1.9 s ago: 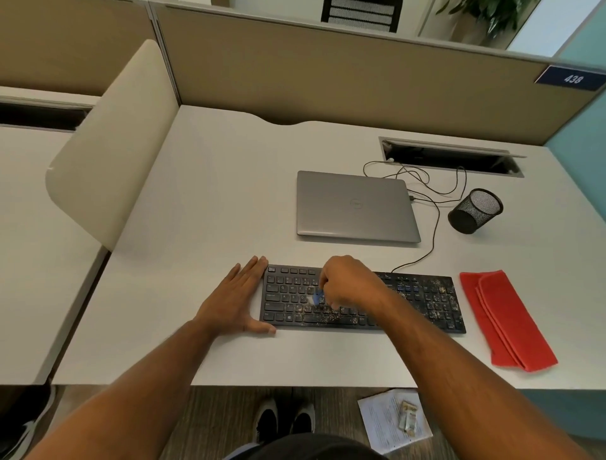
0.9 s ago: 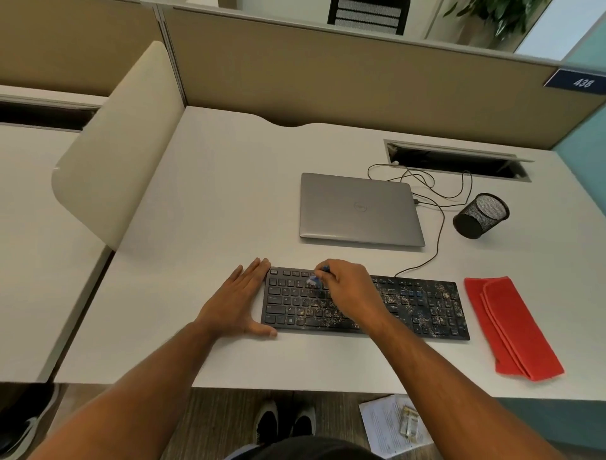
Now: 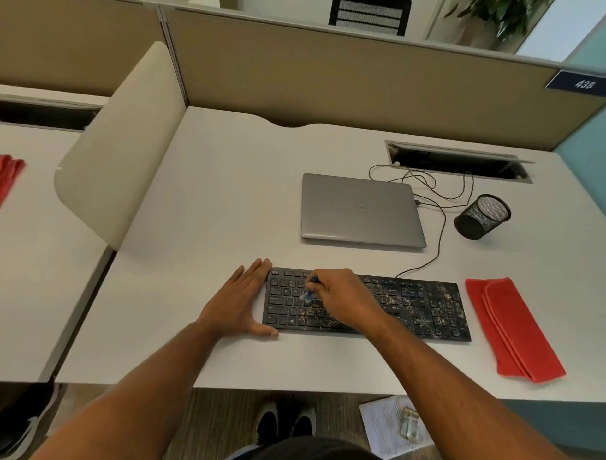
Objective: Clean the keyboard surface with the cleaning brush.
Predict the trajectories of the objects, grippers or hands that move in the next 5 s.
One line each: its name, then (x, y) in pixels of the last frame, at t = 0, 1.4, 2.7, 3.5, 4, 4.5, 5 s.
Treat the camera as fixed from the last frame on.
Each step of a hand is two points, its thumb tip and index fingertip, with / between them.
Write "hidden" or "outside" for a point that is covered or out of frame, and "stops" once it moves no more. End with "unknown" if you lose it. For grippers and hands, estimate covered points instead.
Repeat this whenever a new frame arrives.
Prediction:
small blue cleaning brush: (310, 292) (326, 284) (316, 295) (324, 292) (305, 286) (308, 296) (316, 303)
right hand: (312, 282)/(308, 285) (326, 278)/(324, 290) (316, 283)/(317, 293) (323, 283)/(326, 289) (304, 275)/(306, 284) (308, 286)/(306, 295) (314, 290)/(315, 299)

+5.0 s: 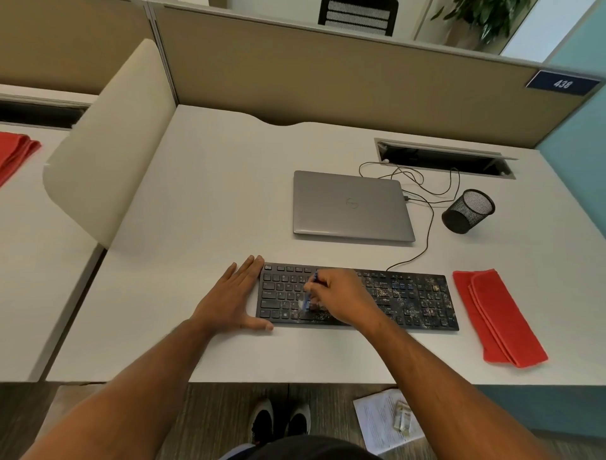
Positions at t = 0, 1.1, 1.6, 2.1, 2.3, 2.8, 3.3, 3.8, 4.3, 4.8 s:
small blue cleaning brush: (309, 296) (323, 297) (324, 277) (327, 290) (329, 293) (309, 299) (316, 300) (315, 297) (313, 288) (312, 306)
right hand: (306, 283)/(307, 292) (321, 281)/(323, 290) (326, 268)/(324, 275) (328, 282)/(326, 288) (333, 280)/(330, 291) (314, 296)/(312, 299) (314, 292)/(317, 297) (316, 287)/(316, 289) (312, 291)/(308, 290) (326, 295)/(315, 300)

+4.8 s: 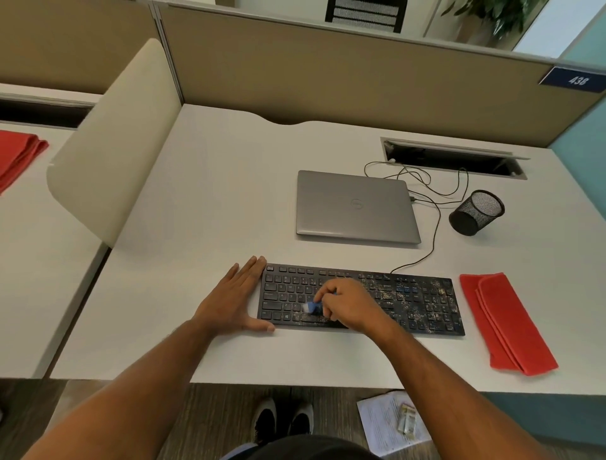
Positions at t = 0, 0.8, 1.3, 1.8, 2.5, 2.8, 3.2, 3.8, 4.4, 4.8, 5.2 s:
small blue cleaning brush: (313, 308) (307, 293) (297, 284) (289, 306) (303, 296) (310, 302) (307, 313) (307, 298) (316, 300) (315, 320) (326, 313)
right hand: (328, 298)/(317, 303) (322, 289)/(309, 291) (314, 283)/(301, 285) (304, 294)/(292, 300) (317, 294)/(304, 298) (321, 295)/(311, 302) (316, 297)/(311, 308) (315, 289)/(307, 295) (325, 292)/(316, 302) (327, 306)/(318, 316) (337, 298)/(329, 309)

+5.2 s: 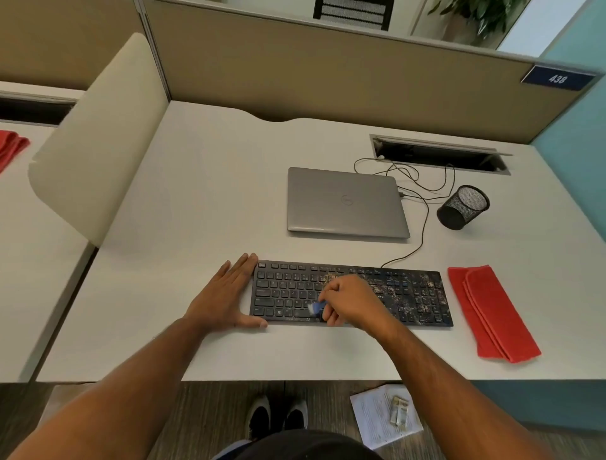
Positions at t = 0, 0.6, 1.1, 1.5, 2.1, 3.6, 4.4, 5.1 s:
small blue cleaning brush: (318, 307) (326, 304) (336, 314) (292, 304) (318, 305) (282, 308) (297, 305) (304, 309)
right hand: (329, 293)/(321, 303) (338, 290)/(329, 300) (342, 298)/(339, 310) (301, 298)/(294, 301) (324, 294)/(320, 300) (290, 302)/(283, 310) (304, 302)/(297, 305) (309, 300)/(303, 312)

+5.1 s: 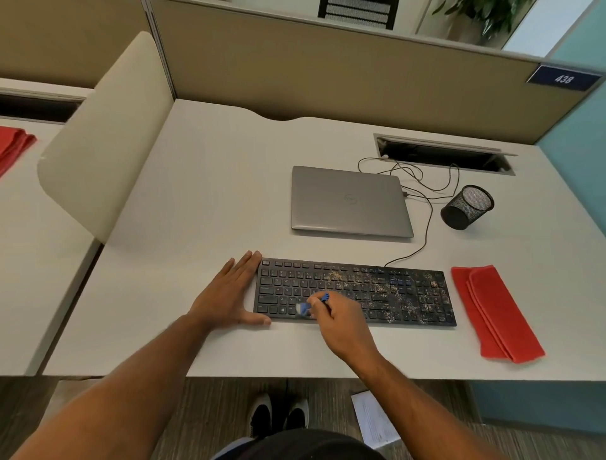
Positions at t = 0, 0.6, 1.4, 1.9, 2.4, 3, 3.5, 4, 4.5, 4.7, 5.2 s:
small blue cleaning brush: (308, 306) (303, 315) (315, 311) (301, 301) (338, 299) (311, 291) (325, 293) (332, 296) (341, 302) (342, 299) (334, 298)
right hand: (313, 298)/(307, 310) (302, 315)/(303, 319) (317, 307)/(313, 313) (303, 299)/(297, 299) (339, 292)/(339, 299) (316, 285)/(310, 297) (330, 284)/(324, 296) (337, 286)/(332, 301) (345, 290)/(340, 304) (347, 289)/(342, 303) (340, 291)/(334, 303)

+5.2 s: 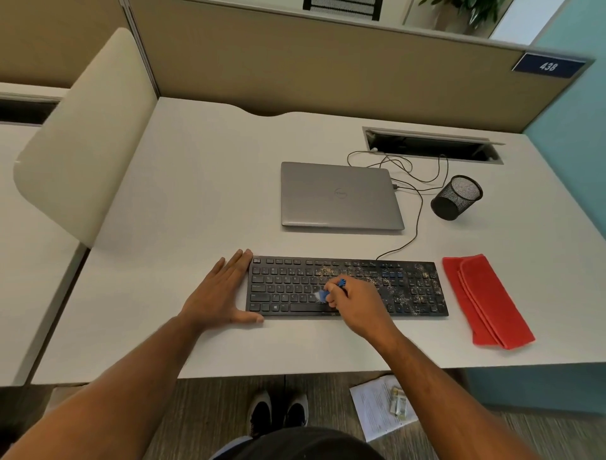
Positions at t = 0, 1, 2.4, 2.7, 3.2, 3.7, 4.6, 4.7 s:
small blue cleaning brush: (326, 293) (352, 299) (355, 312) (354, 316) (362, 311) (335, 266) (315, 255) hidden
right hand: (332, 286)/(326, 298) (356, 291)/(350, 299) (358, 301)/(356, 317) (358, 306)/(356, 322) (355, 309)/(353, 324) (341, 259)/(334, 262) (317, 250)/(313, 257) (343, 252)/(340, 258)

